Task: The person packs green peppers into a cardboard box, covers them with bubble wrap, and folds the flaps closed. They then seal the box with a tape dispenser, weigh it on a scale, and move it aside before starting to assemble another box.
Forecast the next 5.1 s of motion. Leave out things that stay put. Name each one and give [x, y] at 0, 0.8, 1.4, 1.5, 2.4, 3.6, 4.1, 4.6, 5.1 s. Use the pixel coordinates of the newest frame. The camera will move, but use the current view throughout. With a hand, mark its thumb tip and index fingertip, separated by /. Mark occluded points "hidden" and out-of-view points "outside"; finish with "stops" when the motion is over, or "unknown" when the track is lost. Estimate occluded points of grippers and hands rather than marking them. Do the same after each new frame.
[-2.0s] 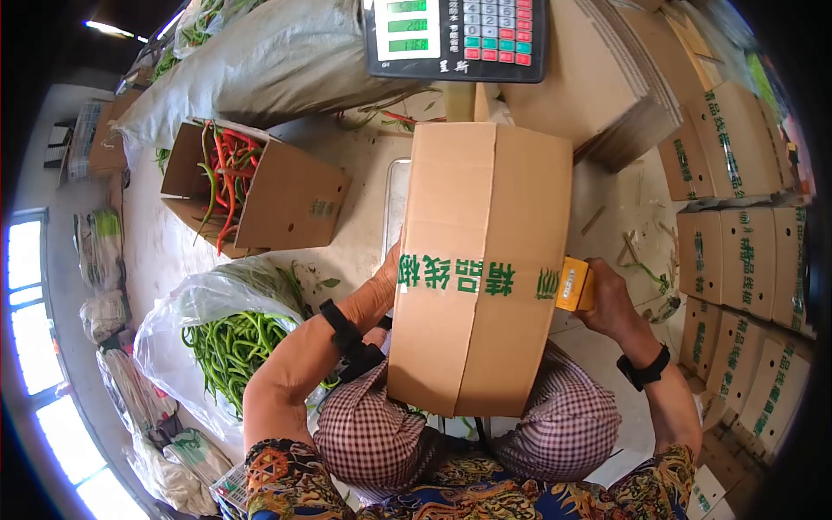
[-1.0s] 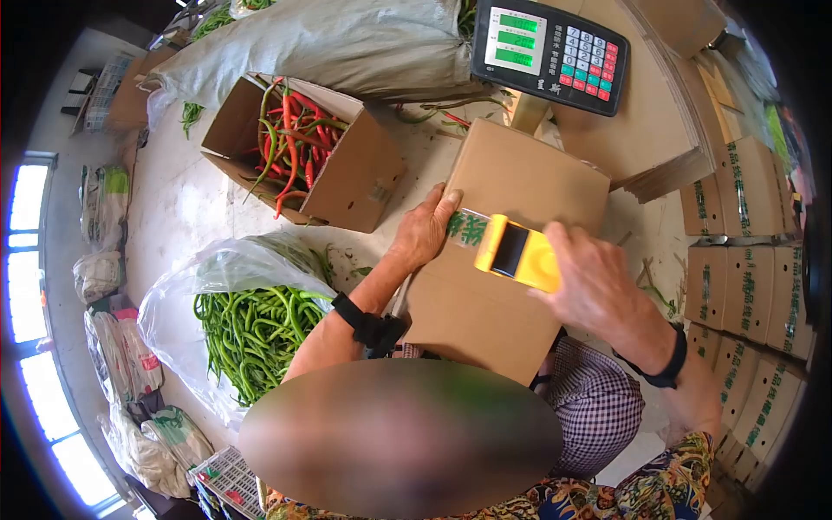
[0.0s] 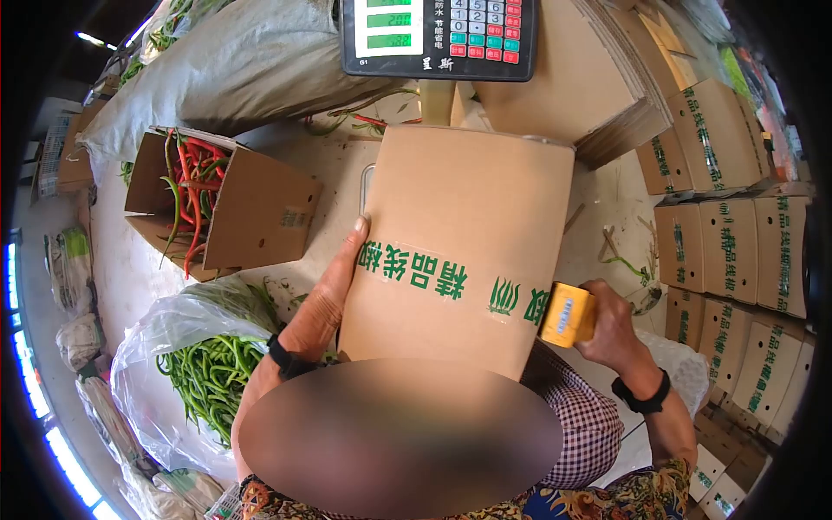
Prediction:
taped cardboard box with green lettering: [455, 250] [372, 246] [355, 253] [348, 255] [351, 259] [366, 250] [395, 248] [518, 266] [502, 274]
yellow tape dispenser: [568, 316] [496, 293] [547, 319] [542, 325] [542, 312] [461, 278] [513, 278] [631, 207] [556, 202]
left hand: [362, 218]/[398, 231] [303, 207]/[314, 212] [294, 208]/[305, 217] [284, 213]/[297, 221] [295, 210]/[306, 216] [279, 206]/[293, 215] [296, 214]/[306, 201] [523, 344]/[533, 270] [366, 290]/[395, 298]
right hand: [561, 323]/[581, 292] [522, 336]/[543, 287] [549, 328]/[569, 301] [548, 337]/[566, 309] [545, 324]/[561, 299] [492, 302]/[484, 266] [538, 306]/[540, 280] [647, 215]/[617, 172] [553, 205]/[539, 182]

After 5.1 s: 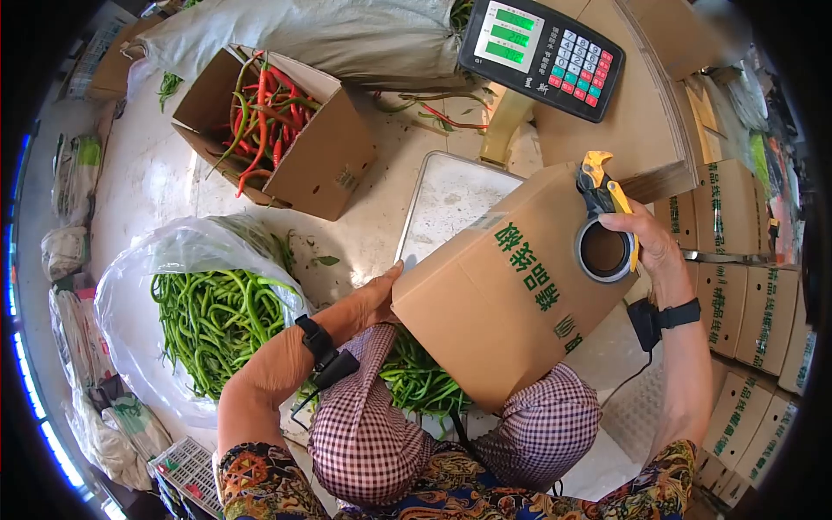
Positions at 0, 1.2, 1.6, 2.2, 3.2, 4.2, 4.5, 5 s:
taped cardboard box with green lettering: [514, 286] [490, 228] [506, 271] [497, 265] [497, 265] [477, 277] [494, 274] [521, 289]
yellow tape dispenser: [606, 218] [624, 327] [624, 363] [544, 295] [492, 268] [509, 274] [505, 286] [636, 321]
left hand: [402, 263]/[426, 278] [397, 176]/[378, 153] [434, 211]/[418, 175] [482, 281]/[484, 300] [351, 240]/[350, 247] [402, 199]/[406, 184] [444, 213]/[411, 176] [438, 204]/[415, 180]
right hand: [607, 219]/[593, 201] [642, 344]/[630, 302] [628, 398]/[626, 344] [521, 365]/[559, 301] [483, 310]/[494, 258] [494, 311]/[503, 260] [516, 329]/[532, 277] [647, 346]/[670, 315]

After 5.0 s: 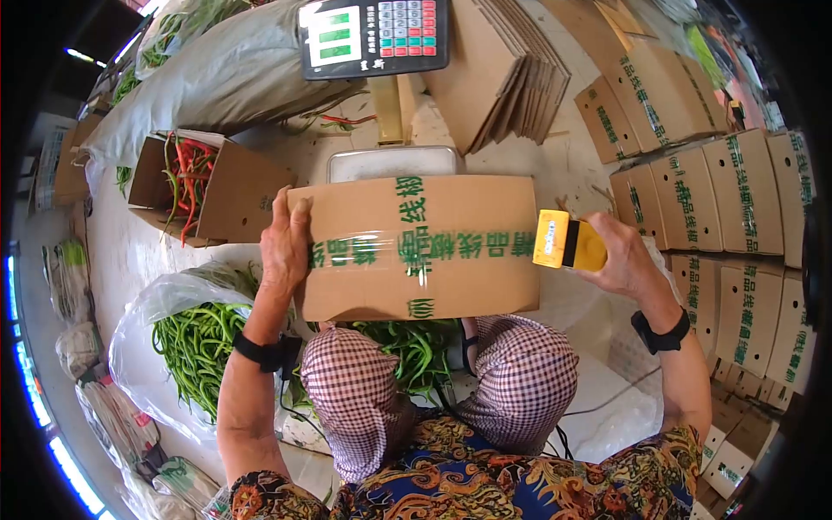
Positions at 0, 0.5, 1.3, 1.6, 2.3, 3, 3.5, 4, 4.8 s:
taped cardboard box with green lettering: [416, 247] [417, 246] [415, 247] [399, 250] [373, 246] [358, 254] [379, 251] [623, 242] [656, 448]
yellow tape dispenser: [568, 242] [588, 247] [578, 246] [532, 263] [499, 262] [502, 229] [515, 228] stops
left hand: [301, 202]/[289, 189] [301, 198]/[290, 187] [302, 206]/[296, 187] [280, 187]/[282, 179] [256, 181]/[265, 189] [232, 199]/[239, 198] [305, 173]/[338, 174] [354, 142]/[413, 128] [640, 376]/[652, 390]
right hand: [577, 264]/[588, 222] [591, 284]/[602, 231] [590, 262]/[595, 229] [548, 272]/[556, 241] [523, 272]/[524, 253] [501, 245]/[517, 224] [463, 233]/[454, 233] [679, 396]/[662, 369] [653, 490]/[659, 478]

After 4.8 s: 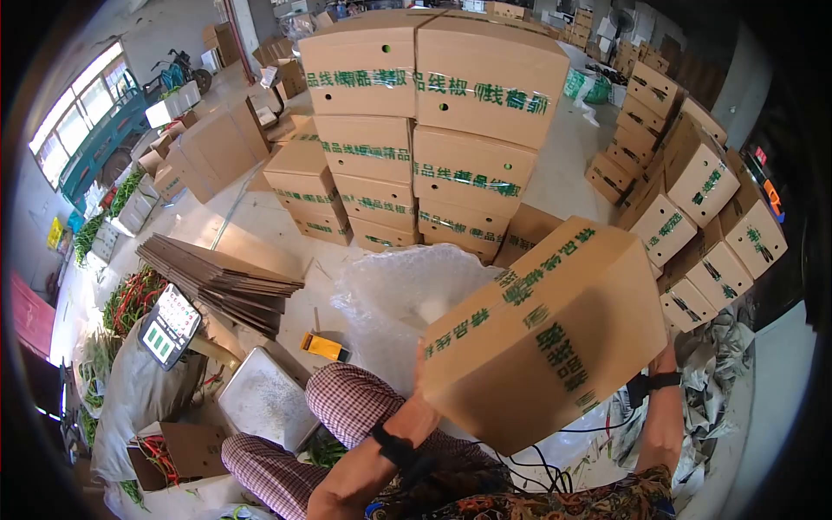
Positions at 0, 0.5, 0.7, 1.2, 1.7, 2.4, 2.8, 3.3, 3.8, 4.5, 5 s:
taped cardboard box with green lettering: [546, 331] [558, 220] [556, 215] [554, 221] [554, 221] [555, 223] [556, 223] [555, 233] [556, 237] [554, 257] [552, 261]
bubble wrap sheet: [410, 305] [410, 305] [410, 305] [464, 326] [480, 341] stops
left hand: [421, 334]/[459, 322] [519, 287]/[526, 286] [474, 281]/[467, 270] [459, 303]/[458, 289] [402, 348]/[403, 329] [404, 379]/[405, 363] [407, 382]/[406, 363] [406, 387]/[405, 368] [412, 393]/[413, 376] [449, 372]/[452, 355] [483, 389]/[483, 373]
right hand: [655, 322]/[646, 310] [604, 243]/[609, 237] [577, 267]/[597, 262] [534, 379]/[538, 374] [567, 306]/[570, 300] [560, 277]/[572, 263] [562, 279]/[574, 261] [567, 289]/[571, 275] [563, 290]/[567, 284] [561, 317]/[559, 317] [515, 349]/[519, 347]

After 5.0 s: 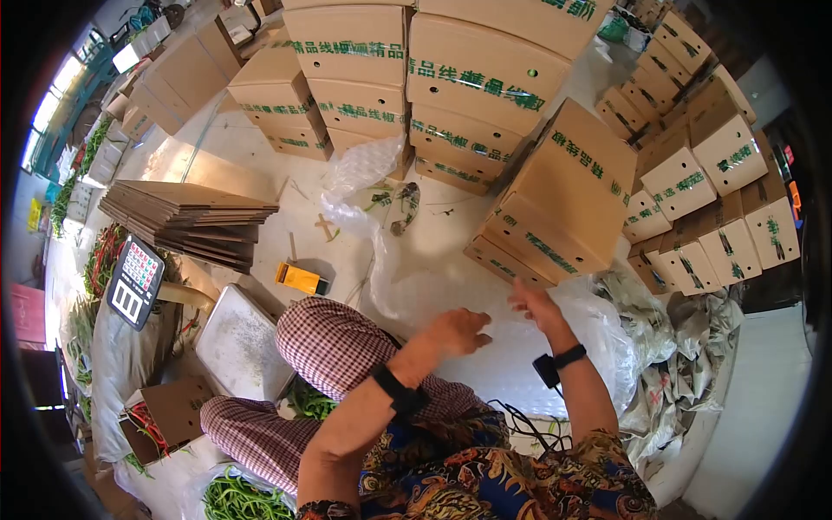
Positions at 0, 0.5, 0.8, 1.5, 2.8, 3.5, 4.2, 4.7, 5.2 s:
taped cardboard box with green lettering: [566, 192] [569, 184] [571, 185] [563, 171] [569, 165] [577, 189] [569, 191] [556, 176] [554, 185]
left hand: [482, 337]/[482, 317] [495, 342]/[496, 320] [479, 332]/[480, 308] [464, 313]/[465, 286] [467, 344]/[468, 320] [514, 283]/[505, 260] [506, 289]/[493, 273] [514, 283]/[512, 275] [439, 278]/[446, 255]
right hand: [517, 288]/[520, 286] [548, 253]/[544, 255] [603, 268]/[598, 272] [595, 237]/[588, 239] [593, 236]/[593, 231] [610, 266]/[609, 263] [607, 266]/[584, 266] [589, 235]/[571, 235] [575, 241]/[566, 239]

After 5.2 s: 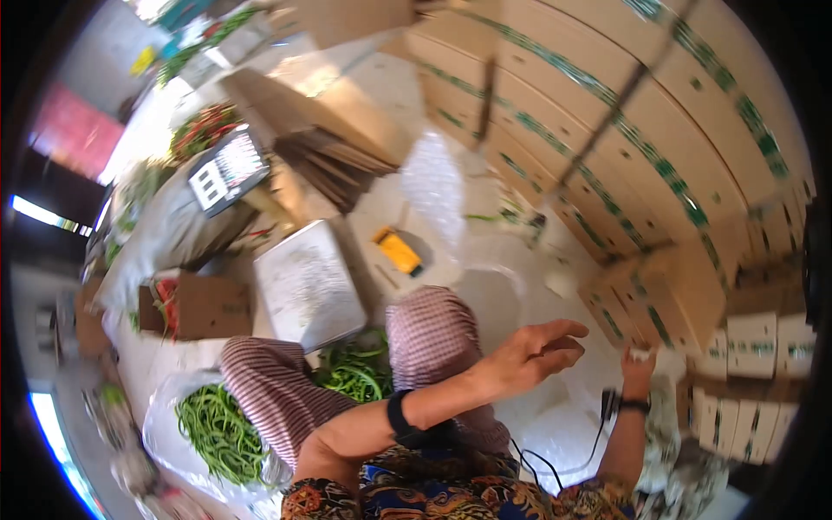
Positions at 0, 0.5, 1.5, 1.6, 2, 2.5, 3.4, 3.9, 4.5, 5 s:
plain folding cardboard box: hidden hidden [304, 81] [306, 79] [268, 61] [201, 355] [215, 337] [226, 323] [216, 307] [245, 324]
left hand: [567, 350]/[577, 328] [313, 318]/[335, 303] [223, 314]/[237, 300] [232, 330]/[245, 315] [202, 352]/[220, 332] [107, 283]/[127, 276] [158, 300]/[146, 272] [211, 363]/[227, 327] [167, 341]/[168, 314] [206, 315]/[188, 300]
right hand: [652, 348]/[645, 341] [372, 120]/[382, 122] [328, 92]/[347, 85] [345, 87]/[364, 79] [502, 237]/[570, 169] [303, 394]/[319, 389] [255, 339]/[288, 337] [249, 327]/[214, 296] [258, 308]/[243, 294] [267, 327]/[255, 285]

